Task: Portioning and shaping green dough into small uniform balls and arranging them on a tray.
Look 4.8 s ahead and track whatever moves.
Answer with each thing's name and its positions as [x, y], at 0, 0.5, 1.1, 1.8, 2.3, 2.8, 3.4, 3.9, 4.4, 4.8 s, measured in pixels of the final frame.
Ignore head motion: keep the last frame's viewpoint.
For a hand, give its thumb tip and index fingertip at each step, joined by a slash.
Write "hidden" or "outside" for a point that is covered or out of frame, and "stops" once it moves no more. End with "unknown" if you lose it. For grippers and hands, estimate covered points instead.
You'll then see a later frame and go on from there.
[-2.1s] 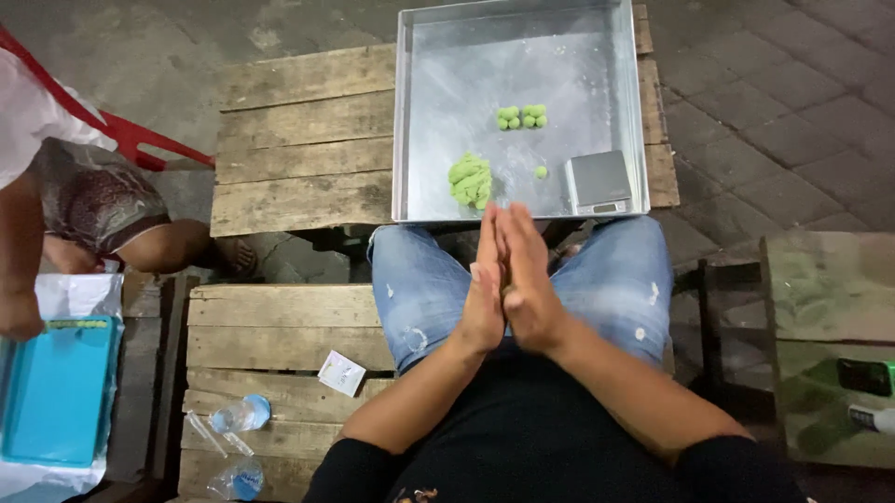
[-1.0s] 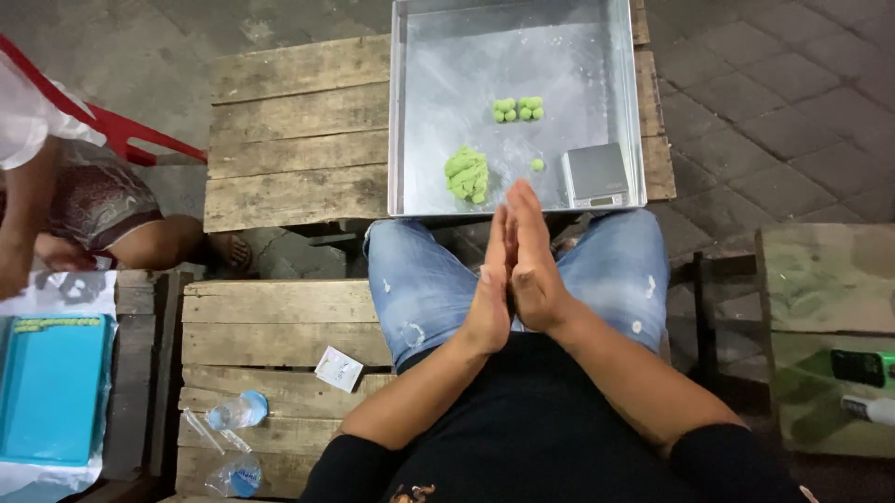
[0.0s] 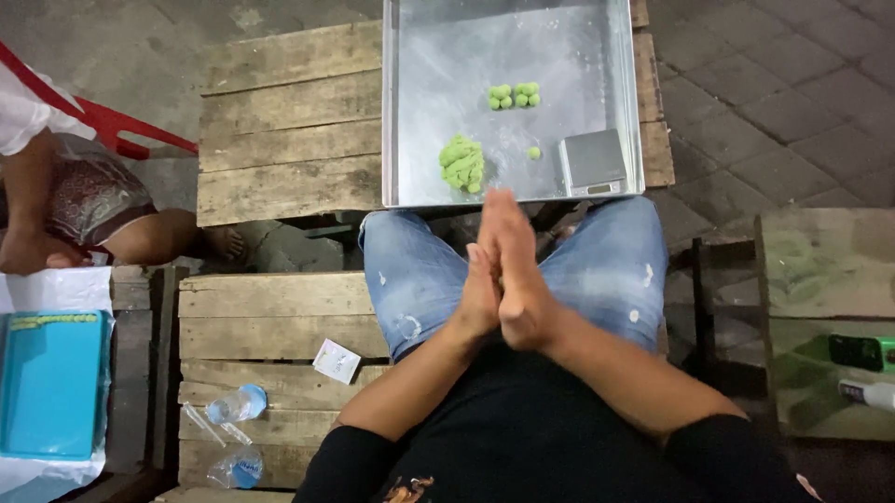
small green dough ball: hidden hidden hidden [512, 238] [534, 177] [534, 177] [534, 173] [536, 165] stops
small piece of green dough: hidden hidden hidden hidden hidden hidden hidden hidden [481, 162] [504, 171]
left hand: [461, 242]/[497, 208] [461, 245]/[488, 195] [482, 221]/[511, 194] [475, 210]/[518, 216] [509, 234]/[524, 241] [500, 217]/[502, 206] [487, 204]/[488, 198] [471, 176]/[453, 118] [472, 169]/[470, 143] [471, 157]/[471, 151]
right hand: [509, 323]/[496, 212] [507, 268]/[509, 184] [506, 263]/[507, 180] [503, 242]/[513, 225] [543, 172]/[549, 159] [538, 177]/[542, 166] [532, 174]/[535, 165] [472, 162]/[475, 135] [473, 167]/[473, 154] [501, 173]/[500, 161]

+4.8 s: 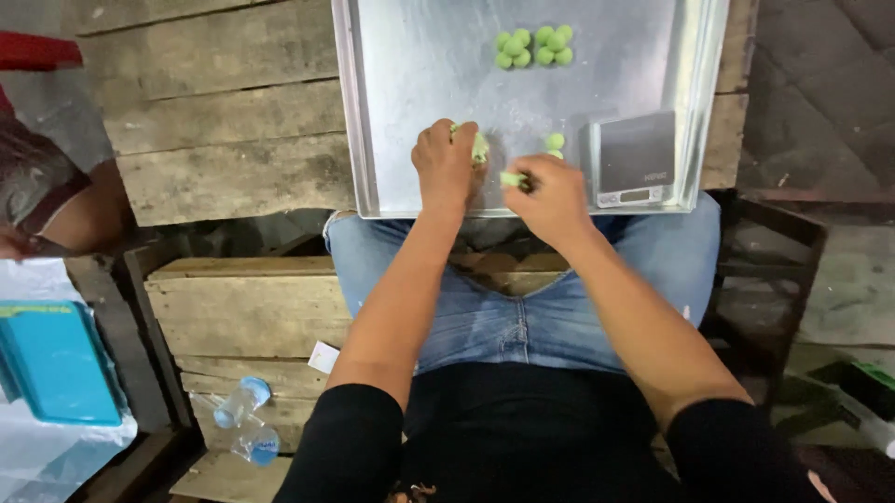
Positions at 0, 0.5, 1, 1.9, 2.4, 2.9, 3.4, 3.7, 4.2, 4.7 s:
small piece of green dough: [512, 179] [631, 153] [519, 235] [513, 232] [523, 235] [535, 221] [511, 235] stops
left hand: [468, 137]/[469, 132] [511, 216]/[497, 184] [523, 253]/[516, 218] [509, 244]/[510, 224] [512, 247]/[509, 218] [450, 168]/[457, 161] [507, 245]/[506, 233] [498, 234]/[498, 222] [506, 245]/[503, 232] [506, 238]/[504, 233]
right hand: [507, 182]/[507, 165] [626, 161]/[638, 146] [522, 236]/[525, 228] [519, 237]/[517, 224] [523, 238]/[522, 226] [540, 225]/[536, 209] [516, 237]/[513, 225] stops

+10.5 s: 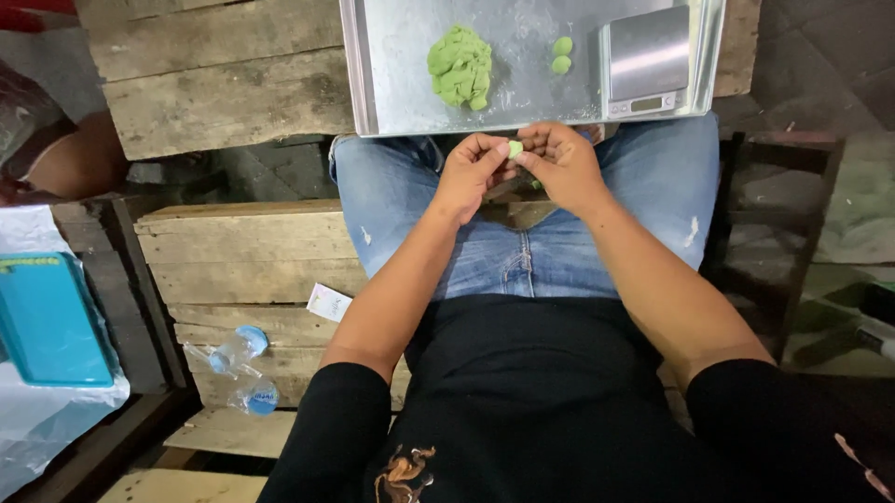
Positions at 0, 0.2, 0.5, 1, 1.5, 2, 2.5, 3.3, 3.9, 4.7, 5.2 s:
small piece of green dough: [515, 148] [513, 149] [520, 144] [516, 156] [521, 166] [510, 169] [514, 179] [519, 182] [518, 174] [513, 182] [521, 181]
left hand: [504, 146]/[507, 143] [504, 146]/[508, 142] [502, 144]/[510, 140] [516, 161]/[515, 152] [518, 179]/[522, 174] [505, 177]/[513, 169] [510, 185]/[519, 179] [518, 197]/[520, 176] [511, 178]/[513, 172] [514, 178]/[512, 177] [520, 191]/[520, 180]
right hand: [519, 154]/[521, 132] [524, 149]/[519, 138] [524, 150]/[524, 127] [522, 164]/[519, 145] [529, 171]/[529, 160] [520, 183]/[515, 178] [523, 186]/[533, 172] [522, 187]/[525, 173] [524, 183]/[523, 171] [519, 193]/[517, 174] [523, 188]/[532, 167]

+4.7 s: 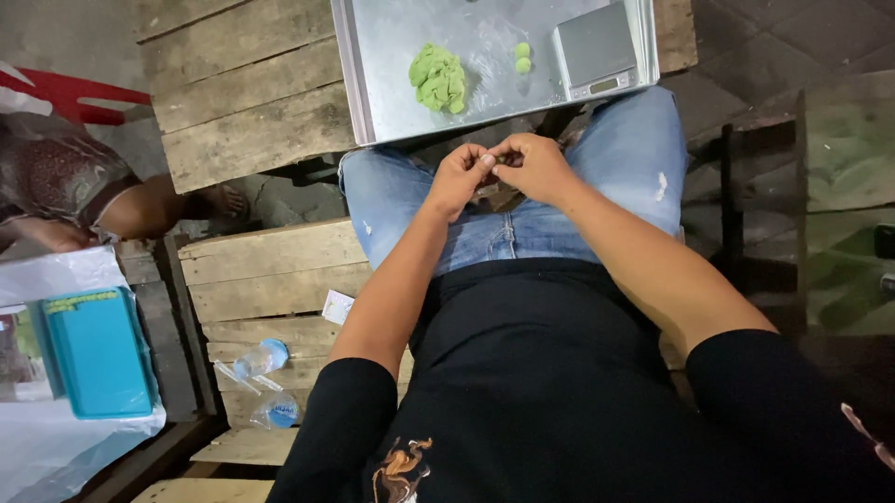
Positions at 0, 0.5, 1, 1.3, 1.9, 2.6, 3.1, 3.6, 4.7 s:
right hand: [496, 167]/[493, 152] [504, 171]/[511, 152] [497, 165]/[490, 152] [499, 161]/[502, 150] [496, 163]/[496, 154] [496, 161]/[493, 147] [503, 159]/[499, 152] [509, 153]/[495, 146] [507, 162]/[505, 151]

